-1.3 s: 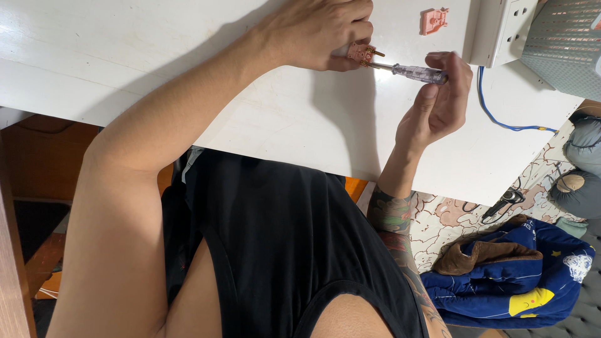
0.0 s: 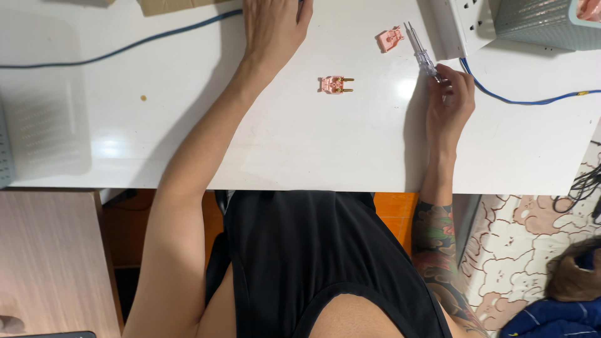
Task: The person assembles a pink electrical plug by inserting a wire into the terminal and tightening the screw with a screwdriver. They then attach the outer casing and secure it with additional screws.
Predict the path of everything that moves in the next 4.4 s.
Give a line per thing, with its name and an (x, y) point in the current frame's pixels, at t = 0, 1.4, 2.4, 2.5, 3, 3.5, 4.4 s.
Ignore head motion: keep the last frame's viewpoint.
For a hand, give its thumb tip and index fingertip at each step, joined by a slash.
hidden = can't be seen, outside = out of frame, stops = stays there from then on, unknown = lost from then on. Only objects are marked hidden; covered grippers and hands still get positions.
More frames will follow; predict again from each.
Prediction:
clear-handled screwdriver: (422, 54) (432, 64) stops
dark blue cable with stripped ends: (131, 45) (160, 93) (175, 89) stops
left hand: outside/(296, 1) (312, 94)/(319, 90) (324, 124)/(332, 121) (324, 124)/(332, 121) (320, 126)/(327, 128) (328, 125)/(334, 121) (327, 125)/(333, 123)
right hand: (434, 81)/(437, 68) (356, 123)/(356, 118) (354, 115)/(352, 136) (355, 114)/(359, 143) (337, 119)/(350, 114) (345, 123)/(349, 131) (347, 122)/(344, 142)

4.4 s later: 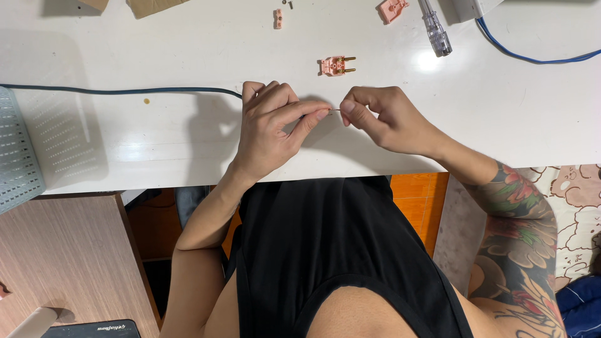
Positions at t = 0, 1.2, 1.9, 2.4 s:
right hand: (345, 103)/(344, 124) (345, 100)/(348, 102) (357, 93)/(358, 123) (346, 104)/(352, 90)

